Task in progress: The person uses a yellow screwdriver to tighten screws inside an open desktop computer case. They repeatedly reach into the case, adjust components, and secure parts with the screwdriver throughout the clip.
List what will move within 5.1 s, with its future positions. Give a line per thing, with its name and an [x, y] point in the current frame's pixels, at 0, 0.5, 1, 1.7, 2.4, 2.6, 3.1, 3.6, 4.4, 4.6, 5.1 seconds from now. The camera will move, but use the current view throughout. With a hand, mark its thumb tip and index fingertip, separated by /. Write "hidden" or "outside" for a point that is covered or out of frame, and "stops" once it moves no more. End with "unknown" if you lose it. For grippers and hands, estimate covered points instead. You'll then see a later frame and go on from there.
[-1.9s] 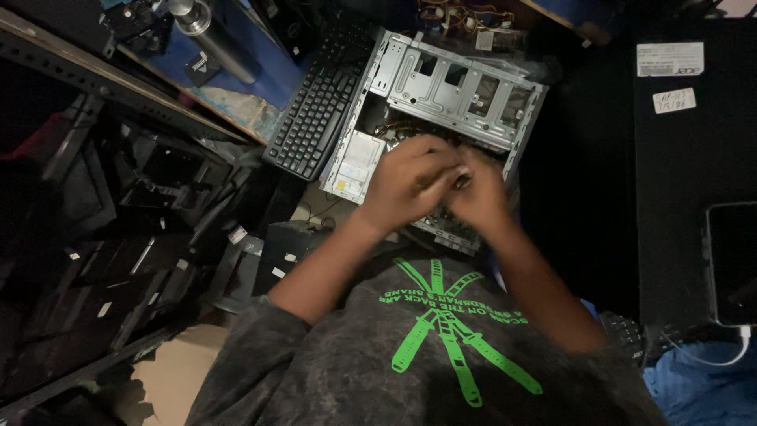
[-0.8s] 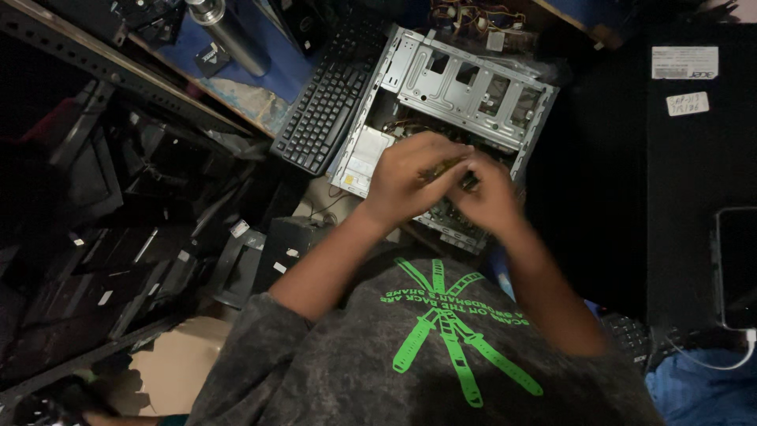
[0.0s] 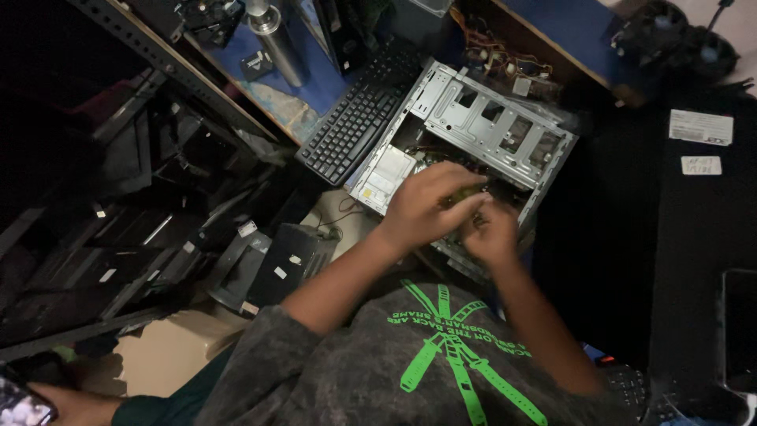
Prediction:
yellow screwdriver: [470, 195] [458, 193] [464, 198] [462, 215] [486, 194] [490, 193] [492, 190] [491, 190] [495, 199] [499, 203] [505, 207]
left hand: [484, 200]/[482, 179] [474, 196]/[468, 175] [479, 205]/[481, 185] [468, 222]/[480, 204] [482, 211]/[513, 179] [493, 207]/[521, 179] [497, 205]/[520, 176] [495, 204]/[523, 176] [496, 208]/[530, 189] [509, 211]/[523, 192] [521, 218]/[537, 209]
right hand: [460, 207]/[465, 204] [462, 212]/[458, 198] [457, 208]/[463, 199] [451, 227]/[459, 220] [475, 213]/[478, 194] [485, 202]/[486, 188] [485, 203]/[486, 184] [483, 203]/[486, 189] [485, 204]/[494, 191] [480, 194]/[498, 185] [484, 203]/[506, 196]

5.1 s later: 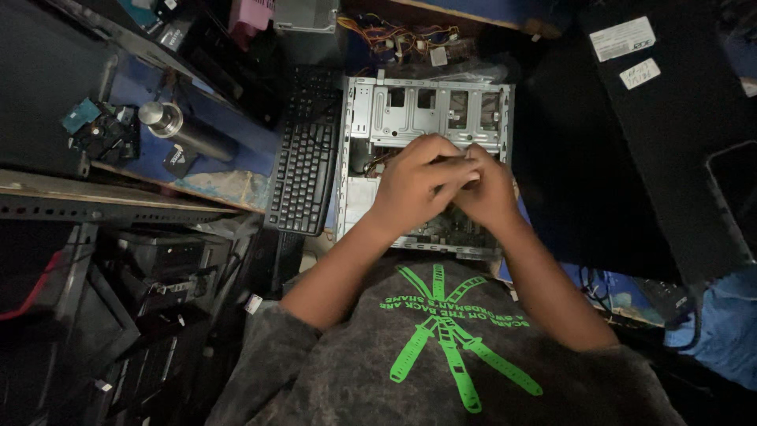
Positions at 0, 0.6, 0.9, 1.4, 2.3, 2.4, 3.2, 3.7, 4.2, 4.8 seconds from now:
yellow screwdriver: [460, 173] [460, 174] [460, 170] [461, 164] [445, 153] [444, 153] [444, 154] [446, 163] [432, 161] [436, 167]
left hand: [472, 176]/[480, 161] [469, 177]/[480, 144] [474, 183]/[473, 135] [475, 177]/[471, 141] [449, 164]/[450, 142] [450, 163]/[450, 142] [450, 165]/[447, 144] [445, 173]/[455, 149] [437, 172]/[443, 155] [445, 175]/[450, 160]
right hand: [446, 178]/[461, 163] [449, 183]/[450, 156] [446, 176]/[461, 162] [456, 173]/[463, 158] [717, 225]/outside [714, 228]/outside [561, 200]/[596, 174] [443, 182]/[445, 163] [456, 343]/[466, 315] outside

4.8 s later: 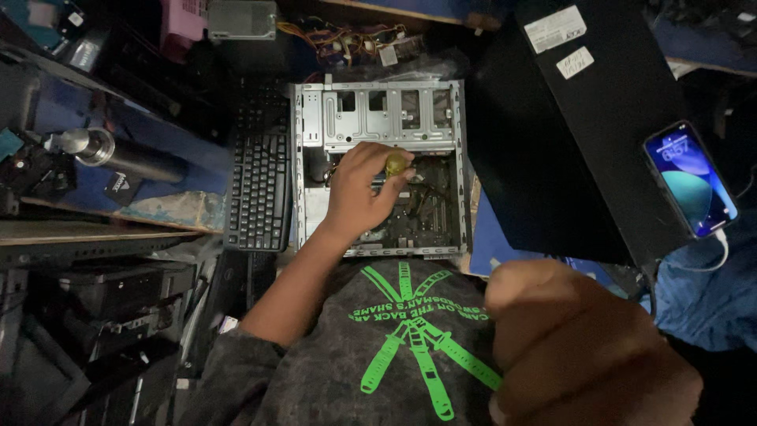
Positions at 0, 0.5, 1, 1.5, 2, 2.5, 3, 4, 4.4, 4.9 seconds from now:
yellow screwdriver: [394, 167] [391, 166] [393, 164] [400, 163] [407, 164] [412, 161] [404, 162] [372, 153] [378, 156] [385, 168]
left hand: [404, 174]/[407, 158] [399, 175]/[405, 159] [402, 172]/[405, 157] [406, 174]/[406, 156] [409, 177]/[406, 155] [415, 180]/[414, 145] [400, 175]/[397, 137] [382, 168]/[353, 127] [381, 169]/[371, 159] [384, 181]/[373, 159]
right hand: outside outside [497, 311]/[498, 330] [408, 166]/[403, 147] [392, 177]/[419, 158] [401, 174]/[417, 149] [397, 175]/[393, 145] [380, 164]/[367, 134] [367, 169]/[381, 150] [365, 185]/[390, 168]

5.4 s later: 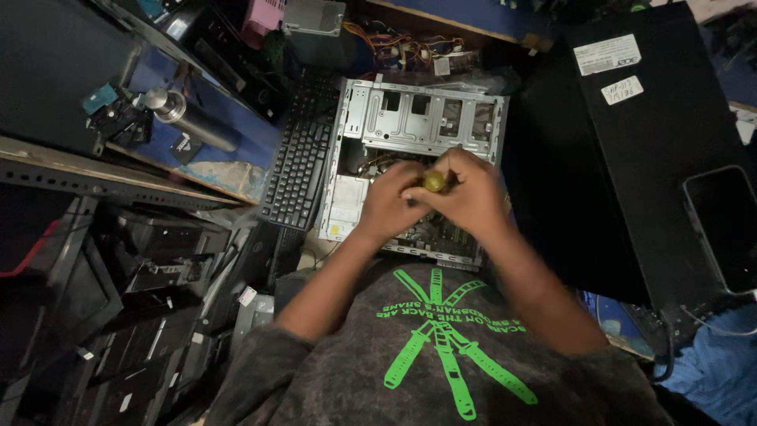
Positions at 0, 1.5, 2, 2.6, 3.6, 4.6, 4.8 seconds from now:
left hand: [429, 200]/[425, 174] [428, 191]/[426, 170] [427, 192]/[418, 152] [429, 194]/[417, 168] [426, 194]/[418, 154] [416, 193]/[421, 170] [416, 192]/[421, 169]
right hand: [409, 192]/[432, 176] [422, 189]/[418, 160] [424, 188]/[423, 153] [422, 190]/[421, 167] [413, 192]/[430, 164] [412, 190]/[422, 170] [410, 190]/[422, 170]

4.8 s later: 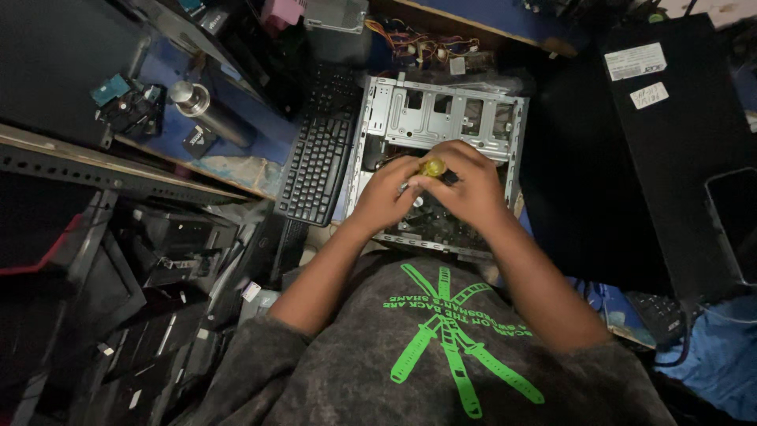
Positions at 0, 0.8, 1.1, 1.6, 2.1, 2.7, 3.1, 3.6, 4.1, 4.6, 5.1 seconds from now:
yellow screwdriver: [429, 170] [431, 173] [441, 194] [433, 133] [436, 112] stops
left hand: [420, 185]/[426, 162] [419, 187]/[427, 166] [422, 190]/[433, 171] [408, 134]/[412, 127] [413, 133]/[414, 113] [410, 213]/[411, 195] [407, 201]/[408, 190] [406, 199]/[406, 195] stops
right hand: [413, 182]/[426, 162] [412, 186]/[424, 162] [441, 218]/[458, 191] [491, 164]/[504, 149] [423, 223]/[423, 196] [432, 219]/[428, 213] [440, 213]/[419, 194] [439, 216]/[418, 197] [437, 213]/[417, 191] [436, 209]/[436, 202] [436, 214]/[429, 212]

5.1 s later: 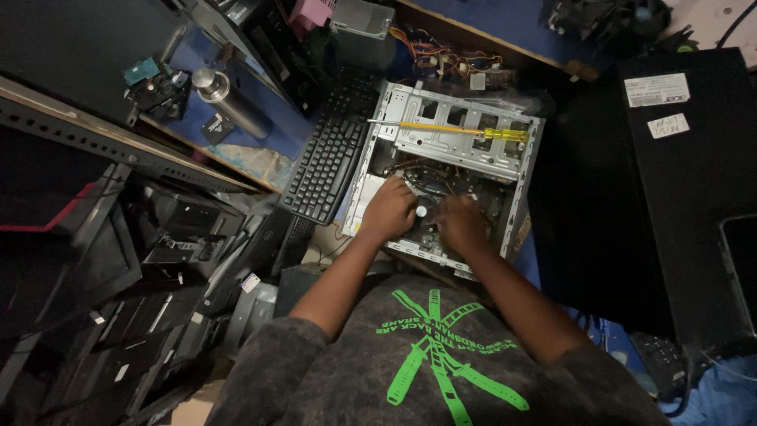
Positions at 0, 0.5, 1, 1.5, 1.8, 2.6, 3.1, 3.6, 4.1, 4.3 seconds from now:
right hand: [442, 226]/[435, 223] [443, 222]/[428, 199] [446, 229]/[429, 209] [447, 225]/[441, 221] [451, 214]/[445, 198] [441, 230]/[440, 202] [436, 228]/[436, 207] [436, 234]/[430, 206] [438, 235]/[430, 207] [439, 241]/[431, 197]

